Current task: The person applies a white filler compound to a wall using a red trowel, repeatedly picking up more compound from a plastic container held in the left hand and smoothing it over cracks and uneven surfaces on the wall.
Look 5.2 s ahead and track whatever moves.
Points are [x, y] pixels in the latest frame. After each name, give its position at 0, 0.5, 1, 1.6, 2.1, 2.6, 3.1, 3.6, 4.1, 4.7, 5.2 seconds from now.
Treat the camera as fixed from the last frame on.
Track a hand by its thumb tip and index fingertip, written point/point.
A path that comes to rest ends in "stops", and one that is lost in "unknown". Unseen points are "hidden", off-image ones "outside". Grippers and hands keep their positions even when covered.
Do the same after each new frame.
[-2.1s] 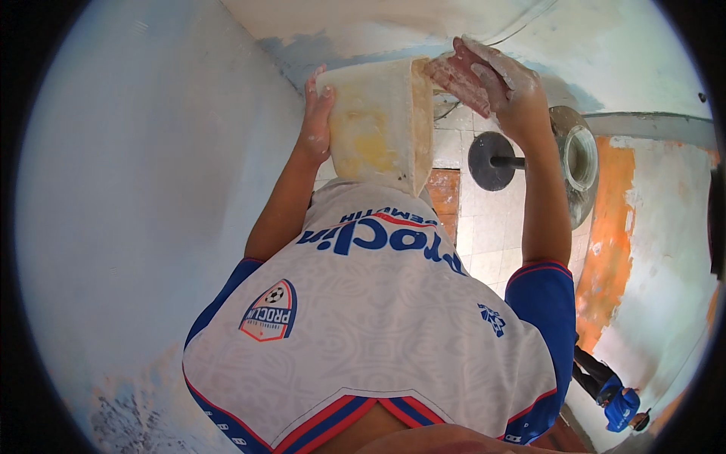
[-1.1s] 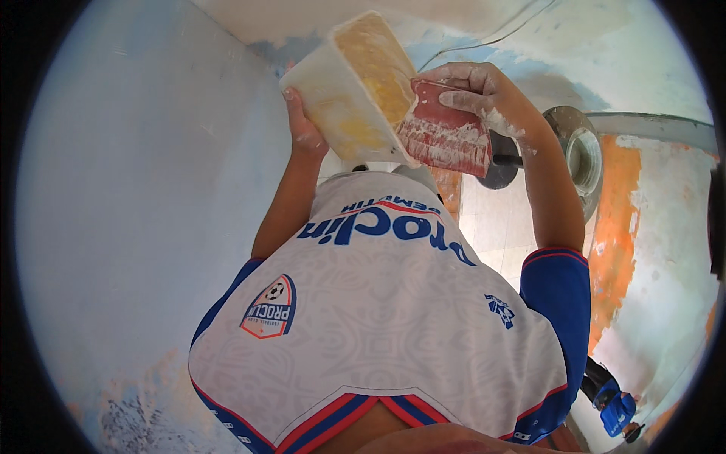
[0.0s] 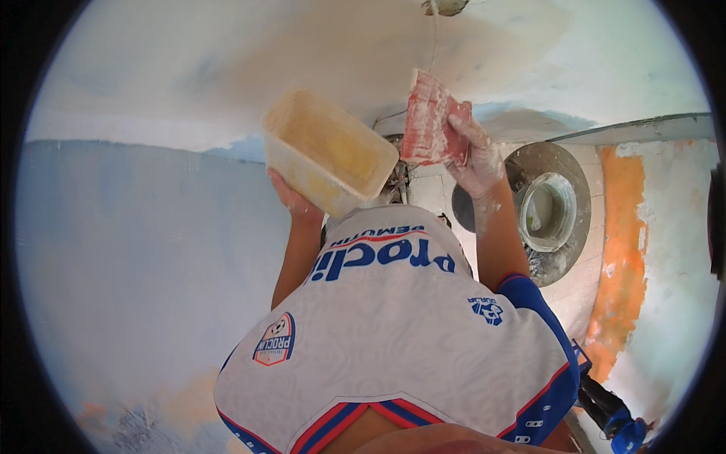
translucent plastic container: [329, 153] [354, 95] [337, 75] [460, 104] [539, 119] [577, 132] [591, 139] [577, 139] [536, 185] [352, 237] [228, 329]
red plastic trowel: [431, 123] [534, 86] [600, 75] [640, 63] [659, 87] [672, 97] [679, 98] [666, 91] [637, 140] [486, 279] [240, 363]
left hand: [265, 171]/[283, 140] [290, 104]/[318, 76] [266, 82]/[311, 51] [409, 108]/[432, 77] [531, 130]/[521, 97] [578, 142]/[568, 111] [593, 155]/[581, 117] [580, 156]/[562, 117] [524, 202]/[527, 169] [299, 246]/[325, 216] [203, 332]/[203, 307]
right hand: [454, 120]/[446, 104] [546, 90]/[546, 83] [604, 84]/[607, 81] [631, 70]/[647, 62] [651, 93]/[660, 88] [663, 105]/[669, 98] [672, 108]/[679, 104] [665, 102]/[669, 95] [639, 151]/[641, 147] [500, 293]/[527, 283] [250, 366]/[241, 367]

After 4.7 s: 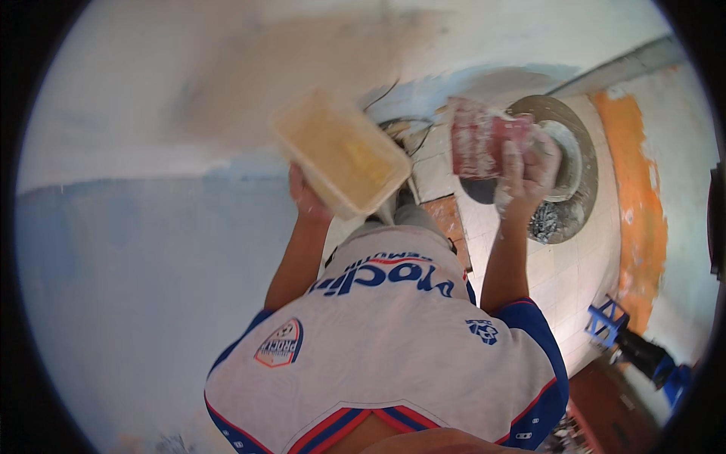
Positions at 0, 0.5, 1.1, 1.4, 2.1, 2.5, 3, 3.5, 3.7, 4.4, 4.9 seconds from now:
translucent plastic container: [340, 153] [235, 305] [238, 346] [241, 365] [252, 359] [249, 352] [260, 356] [339, 398] [338, 397] [312, 369] [332, 363]
red plastic trowel: [485, 138] [246, 334] [237, 404] [233, 408] [240, 401] [239, 398] [258, 398] [367, 429] [413, 436] outside hidden
left hand: [286, 166]/[311, 141] [209, 314]/[206, 284] unknown
right hand: [507, 149]/[532, 132] [256, 336]/[245, 336] [245, 405]/[239, 405] [243, 410]/[237, 409] [248, 402]/[242, 401] [245, 398]/[237, 396] [264, 403]/[259, 397] [376, 432]/[371, 431] [411, 431]/[412, 430] [333, 442]/outside [381, 442]/outside

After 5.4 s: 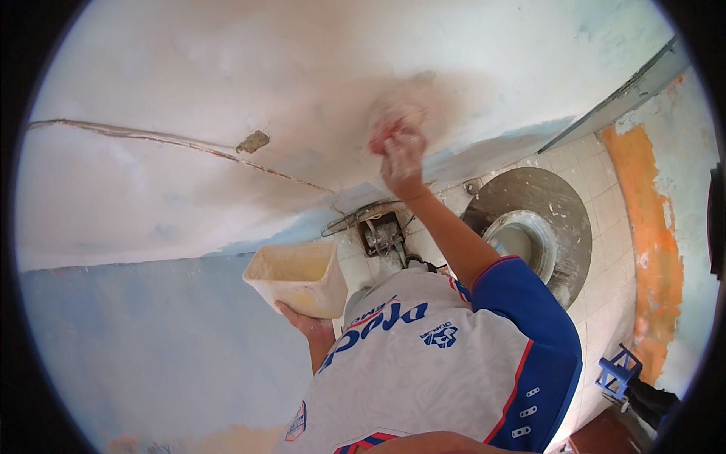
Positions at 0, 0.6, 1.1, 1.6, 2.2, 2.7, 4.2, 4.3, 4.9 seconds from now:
translucent plastic container: [297, 278] [293, 355] [235, 360] [189, 366] [174, 363] [169, 359] [175, 369] [175, 369] [169, 363]
red plastic trowel: [394, 123] [364, 266] [297, 286] [227, 316] [185, 324] [180, 338] [194, 336] [195, 334] [185, 340]
left hand: [275, 304]/[286, 280] [272, 375]/[281, 350] [221, 375]/[227, 355] [181, 377]/[186, 363] [166, 372]/[171, 359] [162, 367]/[167, 356] [168, 378]/[173, 366] [168, 378]/[173, 366] [162, 373]/[166, 361]
right hand: [397, 151]/[397, 148] [371, 279]/[368, 280] [296, 297]/[289, 296] [230, 318]/[231, 320] [194, 331]/[200, 330] [185, 338]/[190, 340] [200, 341]/[200, 344] [206, 343]/[206, 344] [195, 347]/[194, 347]

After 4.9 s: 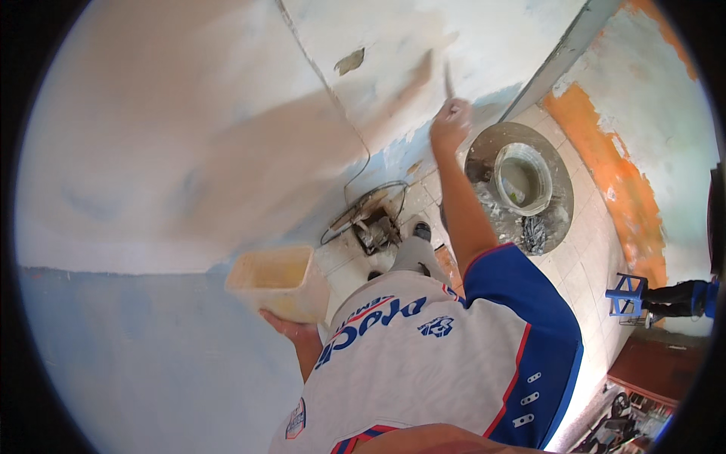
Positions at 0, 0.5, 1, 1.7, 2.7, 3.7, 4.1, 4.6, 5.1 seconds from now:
translucent plastic container: [279, 284] [296, 249] [287, 248] [274, 295] [272, 280] [271, 312] [274, 295] [255, 292] [266, 304]
red plastic trowel: [449, 82] [453, 68] [406, 83] [476, 58] [397, 105] [392, 154] [340, 165] [313, 160] [334, 181]
left hand: [259, 314]/[266, 288] [272, 279]/[281, 257] [264, 274]/[274, 253] [252, 323]/[263, 297] [254, 302]/[263, 280] [255, 336]/[263, 314] [257, 317]/[267, 296] [240, 319]/[248, 295] [248, 332]/[254, 308]
right hand: [450, 104]/[450, 101] [461, 91]/[460, 89] [419, 106]/[420, 104] [472, 71]/[469, 72] [387, 128]/[389, 125] [391, 176]/[392, 168] [349, 182]/[349, 168] [337, 174]/[333, 162] [350, 192]/[350, 182]

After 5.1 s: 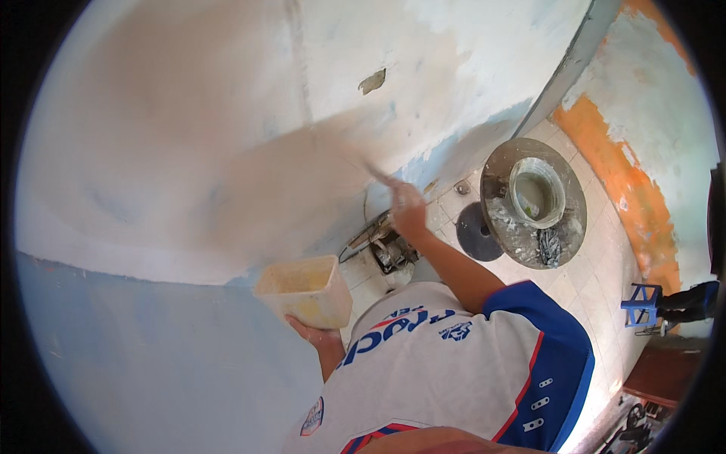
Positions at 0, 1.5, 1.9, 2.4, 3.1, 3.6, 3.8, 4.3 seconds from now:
translucent plastic container: [304, 291] [456, 116] [434, 129] [456, 116] [459, 130] [463, 135] [462, 138] [433, 177]
red plastic trowel: [377, 173] [502, 33] [529, 32] [518, 45] [523, 41] [518, 42] [516, 68] [498, 85]
left hand: [286, 317]/[291, 295] [449, 120]/[444, 114] [424, 132]/[423, 129] [447, 111]/[446, 115] [454, 133]/[451, 133] [458, 137]/[457, 139] [459, 143]/[451, 138] [426, 190]/[423, 179]
right hand: [391, 183]/[391, 174] [504, 49]/[506, 44] [526, 42]/[529, 40] [518, 57]/[522, 57] [520, 51]/[521, 48] [516, 54]/[516, 51] [519, 75]/[520, 75] [502, 97]/[504, 97]

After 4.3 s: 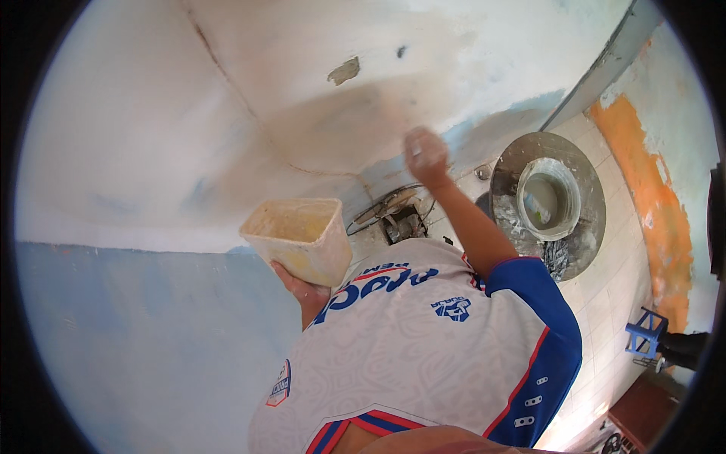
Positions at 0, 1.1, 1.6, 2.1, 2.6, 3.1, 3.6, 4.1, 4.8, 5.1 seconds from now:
translucent plastic container: [297, 241] [252, 282] [437, 87] [443, 84] [440, 88] [446, 82] [451, 89] [449, 96] [449, 115] [453, 121]
red plastic trowel: [403, 119] [240, 283] [439, 79] [451, 74] [450, 78] [455, 80] [462, 73] [476, 80] [469, 92] [476, 89]
left hand: [274, 261]/[290, 240] [230, 282]/[241, 263] [417, 77]/[418, 84] [425, 72]/[424, 81] [422, 76]/[420, 86] [428, 66]/[428, 77] [438, 73]/[435, 85] [441, 84]/[434, 92] [431, 101]/[441, 114] [436, 108]/[445, 120]
right hand: [408, 135]/[410, 137] [246, 293]/[244, 285] [448, 81]/[449, 78] [459, 76]/[459, 73] [457, 80]/[459, 77] [460, 82]/[464, 80] [468, 74]/[472, 73] [482, 80]/[487, 80] [475, 94]/[473, 91] [480, 92]/[479, 87]

